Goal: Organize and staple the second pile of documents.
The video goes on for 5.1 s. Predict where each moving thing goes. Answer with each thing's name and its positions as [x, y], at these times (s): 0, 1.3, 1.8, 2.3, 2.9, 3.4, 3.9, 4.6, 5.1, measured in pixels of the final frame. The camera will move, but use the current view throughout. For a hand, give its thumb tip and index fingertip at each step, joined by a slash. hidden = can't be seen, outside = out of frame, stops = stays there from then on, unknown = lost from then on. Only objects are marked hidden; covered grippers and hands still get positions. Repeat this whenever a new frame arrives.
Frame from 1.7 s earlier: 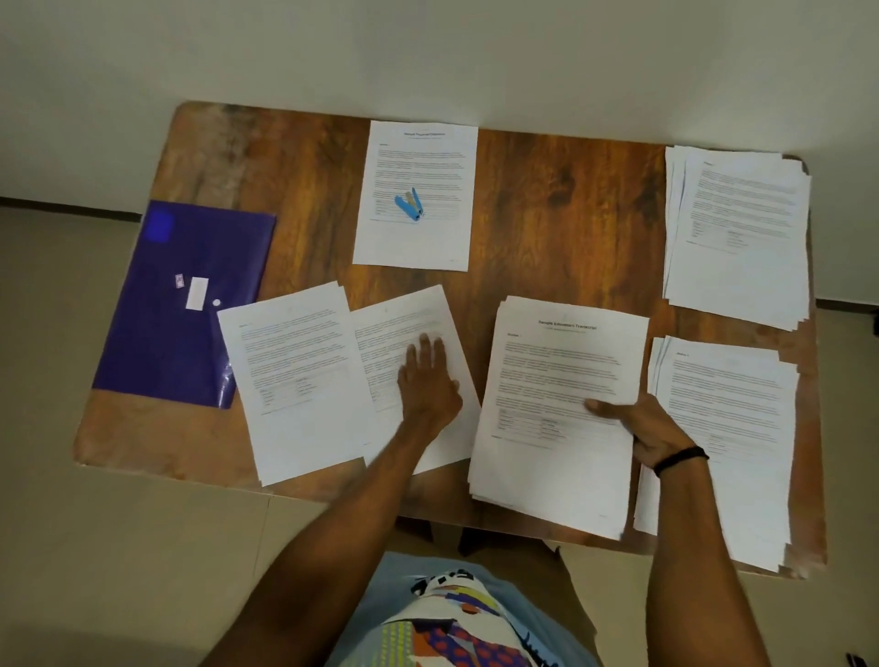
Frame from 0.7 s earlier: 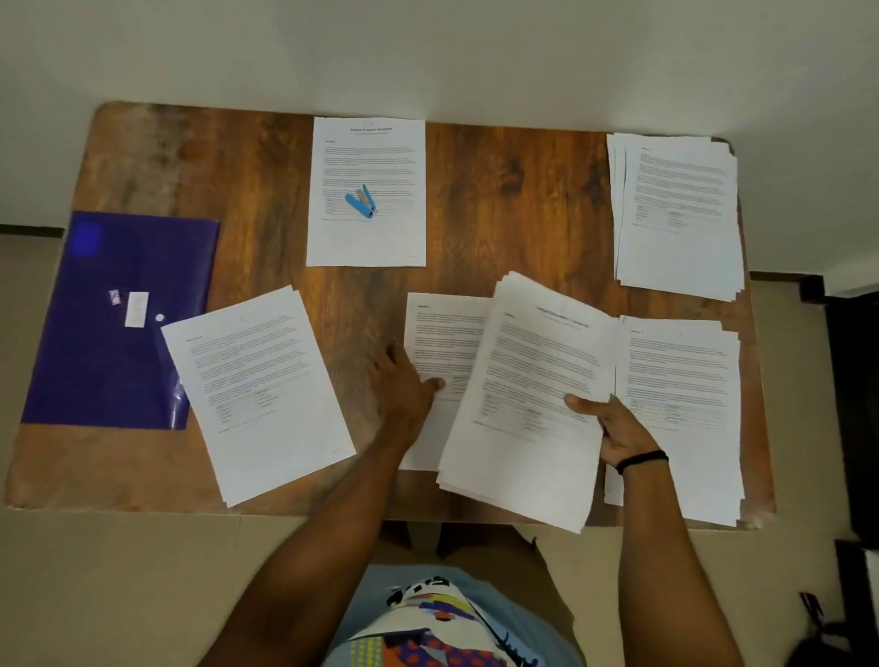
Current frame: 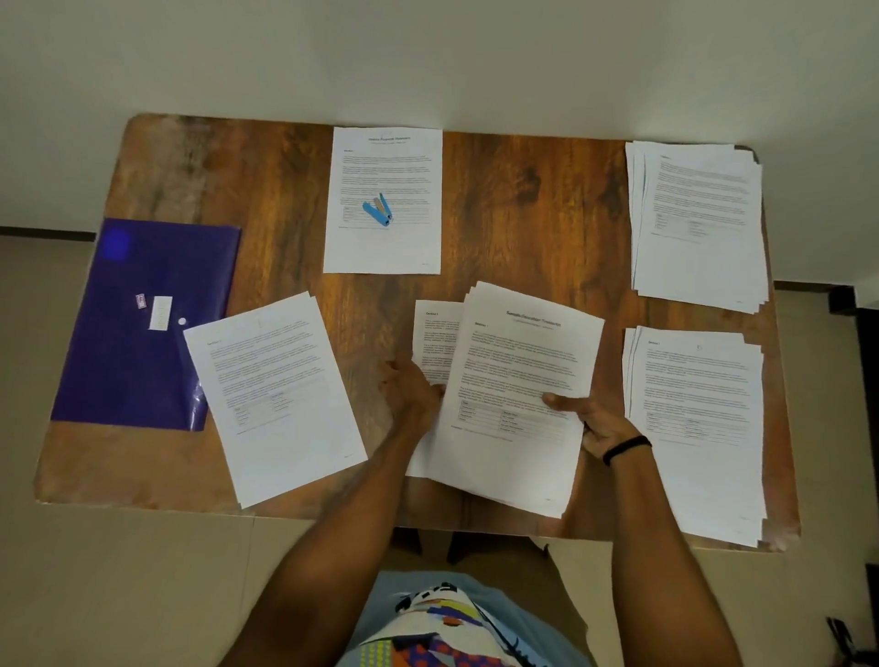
stack of printed pages with title sheet: [515, 396] [512, 402] [516, 398] [516, 398] [516, 398] [516, 398] [512, 398] [572, 421] [457, 398]
loose printed sheet: [275, 396] [275, 396] [277, 397] [278, 398] [325, 389] [382, 379] [387, 378] [429, 384] hidden
left hand: [447, 355]/[428, 364] [417, 375]/[415, 368] [265, 421]/[205, 437] [239, 431]/[221, 427] [259, 416]/[251, 405] [322, 405]/[317, 392] [334, 403]/[330, 390] [372, 398]/[369, 389] [393, 381]/[400, 390]
right hand: [542, 406]/[536, 379] [527, 384]/[547, 363] [417, 375]/[436, 362] [318, 418]/[341, 410] [429, 381]/[437, 379] [525, 366]/[580, 294] [523, 362]/[539, 316] [578, 397]/[555, 356] [473, 366]/[493, 316]

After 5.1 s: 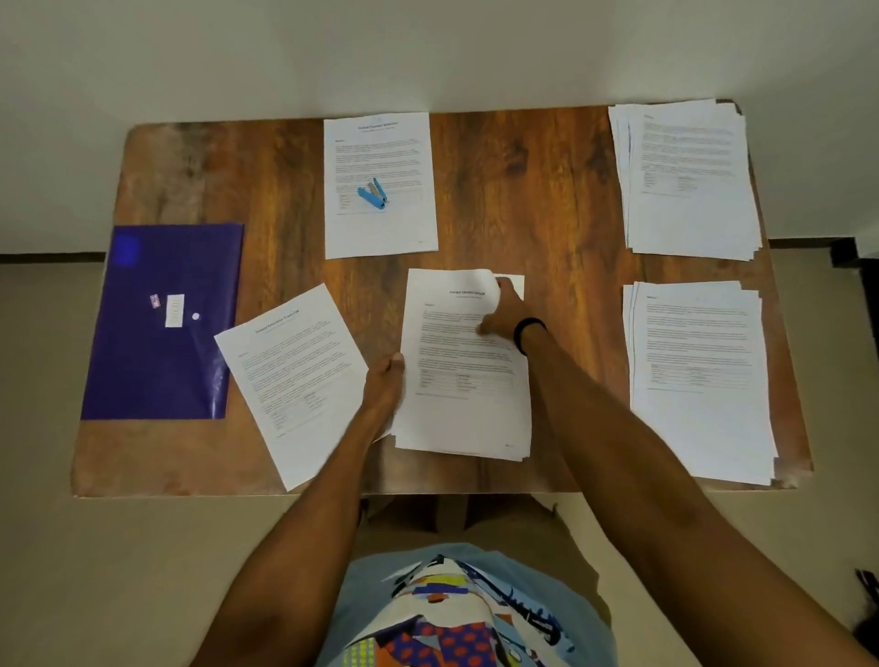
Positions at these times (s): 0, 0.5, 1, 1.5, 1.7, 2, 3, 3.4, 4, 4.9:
stack of printed pages with title sheet: [464, 363] [457, 352] [448, 285] [462, 305] [470, 314] [488, 343] [421, 336] [388, 308] [391, 331] [379, 328]
loose printed sheet with title: [299, 382] [299, 382] [299, 382] [314, 380] [371, 381] [403, 365] hidden hidden hidden hidden
left hand: [401, 353]/[409, 362] [406, 355]/[403, 344] [398, 312]/[372, 295] [311, 387]/[248, 410] [367, 384]/[298, 385] [418, 372]/[356, 368] [357, 338]/[364, 329] [328, 323]/[320, 300] [352, 343]/[368, 332] [328, 347]/[330, 332]
right hand: [477, 333]/[493, 284] [478, 308]/[528, 300] [477, 314]/[482, 297] [487, 329]/[489, 304] [495, 348]/[491, 318] [513, 372]/[506, 337] [441, 338]/[446, 316] [428, 325]/[444, 304] [433, 359]/[443, 346] [416, 353]/[429, 337]

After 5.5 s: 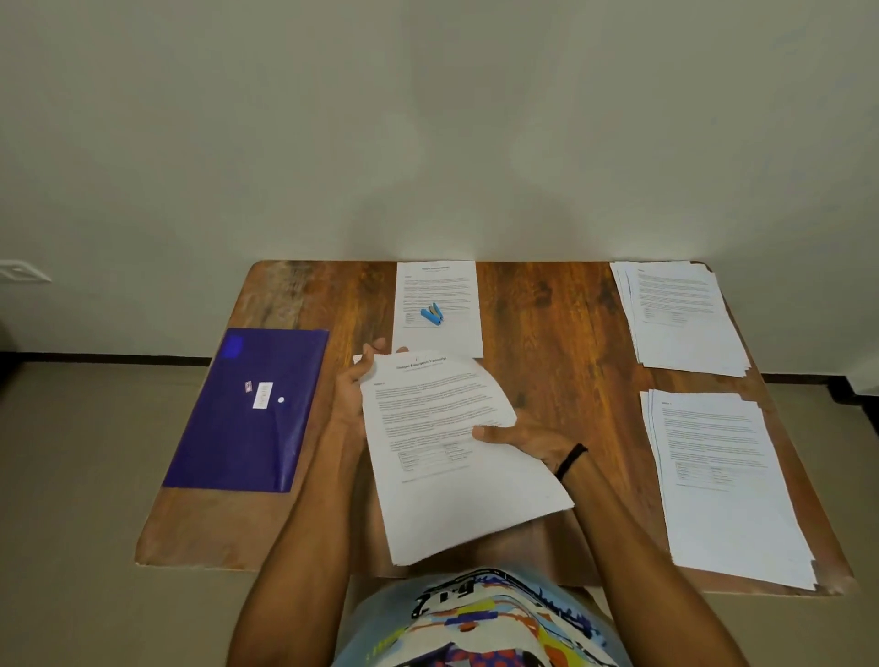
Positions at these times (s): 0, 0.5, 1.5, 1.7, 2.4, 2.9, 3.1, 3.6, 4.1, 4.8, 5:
stack of printed pages with title sheet: [446, 447] [445, 446] [453, 410] [452, 410] [452, 435] [447, 443] [448, 444] [444, 436] [431, 424] [384, 387] [378, 385]
left hand: [371, 354]/[392, 350] [380, 359]/[402, 361] [411, 414]/[407, 407] [409, 416]/[402, 416] [375, 345]/[398, 346] [373, 347]/[388, 357] [368, 344]/[387, 356] [378, 348]/[408, 360] [384, 369]/[388, 370] [344, 353]/[346, 358] [342, 353]/[343, 357]
right hand: [473, 436]/[459, 411] [464, 427]/[459, 408] [480, 434]/[488, 418] [482, 432]/[486, 422] [480, 434]/[465, 413] [467, 435]/[456, 410] [465, 436]/[457, 409] [464, 427]/[458, 405] [452, 423]/[450, 407] [426, 322]/[432, 312] [426, 315]/[431, 316]

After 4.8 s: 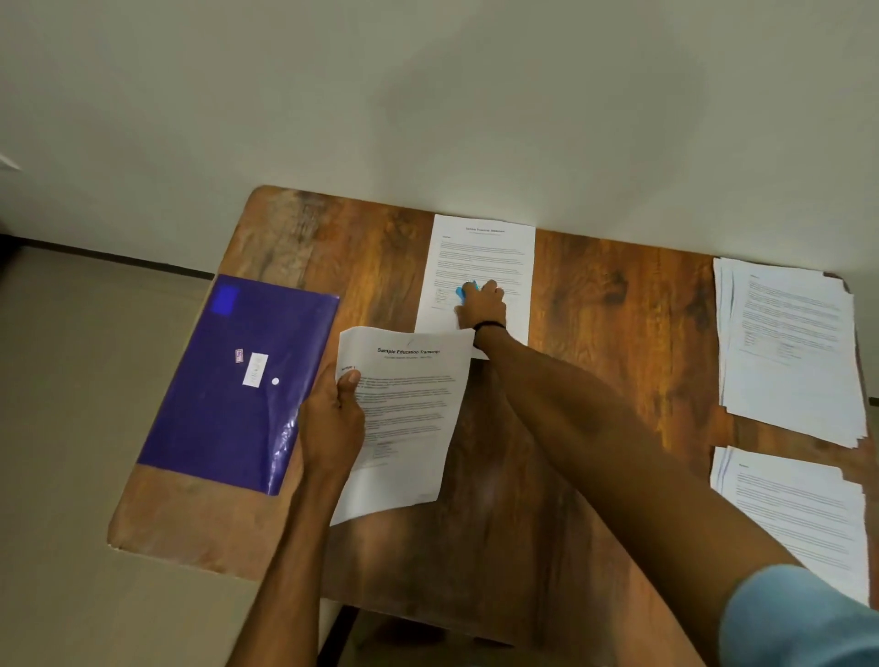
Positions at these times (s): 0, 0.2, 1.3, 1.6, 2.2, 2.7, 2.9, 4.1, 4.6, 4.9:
stack of printed pages with title sheet: [398, 419] [391, 415] [399, 520] [399, 545] [388, 576] [380, 588] [379, 591] [385, 585] [411, 583] [407, 568]
small blue stapler: [467, 293] [466, 294] [508, 443] [524, 454] [504, 507] [504, 505] [505, 504] [511, 504] [512, 500] [522, 482]
left hand: [351, 371]/[354, 371] [348, 369]/[351, 367] [392, 443]/[390, 433] [406, 460]/[403, 464] [436, 498]/[432, 488] [436, 505]/[422, 515] [434, 506]/[420, 523] [459, 516]/[458, 485] [491, 527]/[476, 497] [477, 509]/[465, 507]
right hand: [461, 305]/[470, 291] [462, 296]/[468, 297] [496, 419]/[498, 421] [486, 449]/[507, 434] [481, 525]/[485, 465] [484, 525]/[483, 467] [486, 518]/[486, 471] [494, 519]/[496, 473] [484, 509]/[496, 476] [504, 493]/[504, 457]

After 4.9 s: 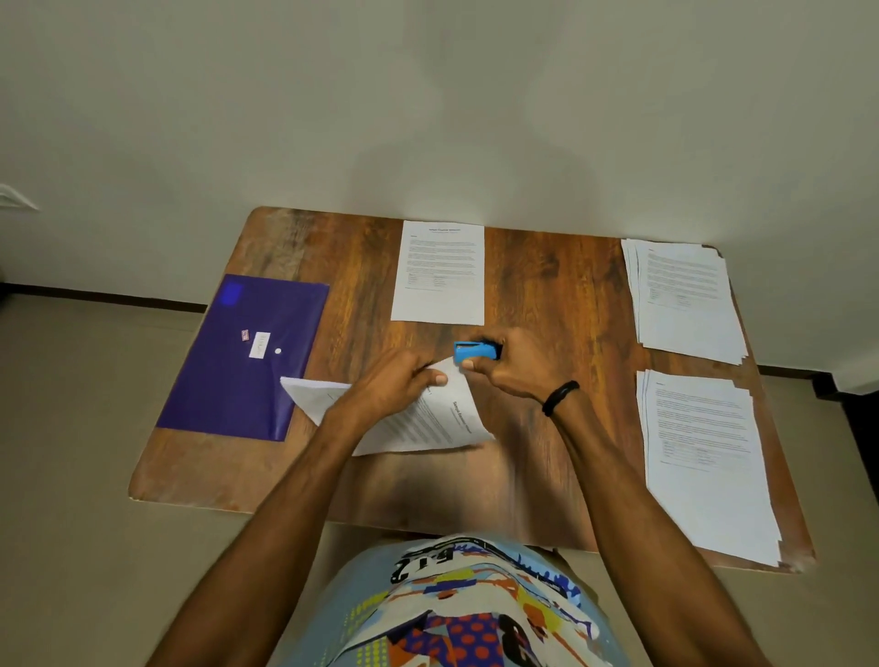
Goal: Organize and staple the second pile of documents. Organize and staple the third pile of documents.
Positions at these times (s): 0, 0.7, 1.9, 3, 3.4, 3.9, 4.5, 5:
stack of printed pages with title sheet: [398, 413] [427, 401] [534, 286] [466, 276] stops
small blue stapler: [477, 352] [523, 438] stops
stapled printed document: [439, 271] [439, 271] [439, 271] [375, 268] stops
left hand: [447, 375]/[439, 381] [430, 335]/[437, 336] [485, 256]/[470, 242] [421, 294]/[409, 274] [418, 291]/[407, 272] [503, 323]/[497, 307] [633, 326]/[621, 321] [670, 298]/[644, 303]
right hand: [465, 361]/[464, 341] [523, 452]/[527, 435] [559, 298]/[578, 289] [498, 292]/[508, 279] [495, 289]/[508, 280] [577, 300]/[572, 302] [698, 330]/[748, 340] [686, 333]/[737, 333]

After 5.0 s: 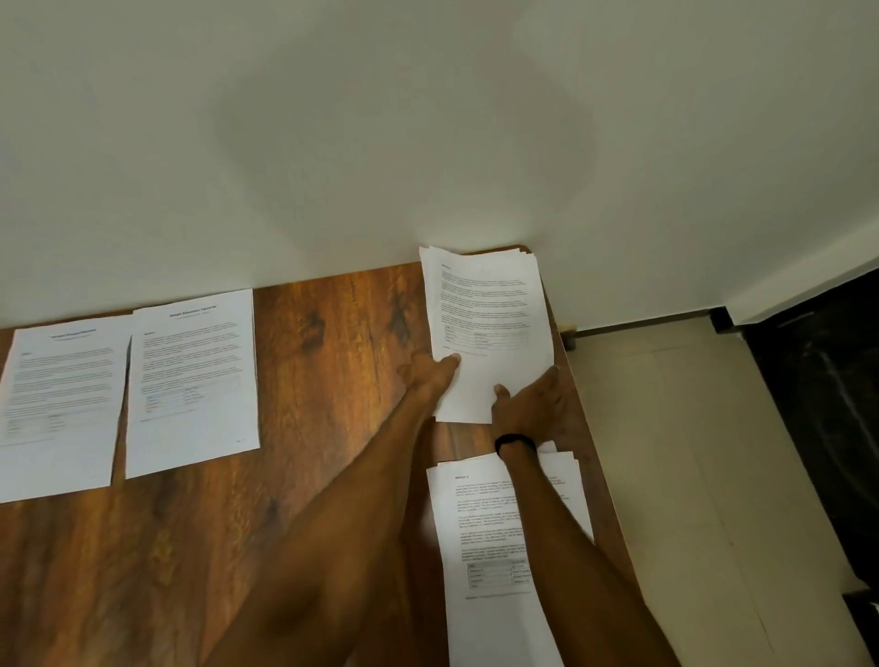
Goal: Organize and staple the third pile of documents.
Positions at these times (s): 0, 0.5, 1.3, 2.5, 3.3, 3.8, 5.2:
small blue stapler: [279, 629] [279, 629] [254, 617] [149, 446] stops
uneven pile of printed pages: [488, 333] [369, 381] [98, 642] [113, 663] outside outside outside
left hand: [458, 351]/[439, 354] [337, 429]/[332, 404] outside outside outside outside outside
right hand: [493, 387]/[555, 372] [429, 386]/[434, 405] [247, 619]/[271, 600] [147, 625]/[176, 559] [139, 612]/[133, 563] outside [127, 607]/[138, 552]

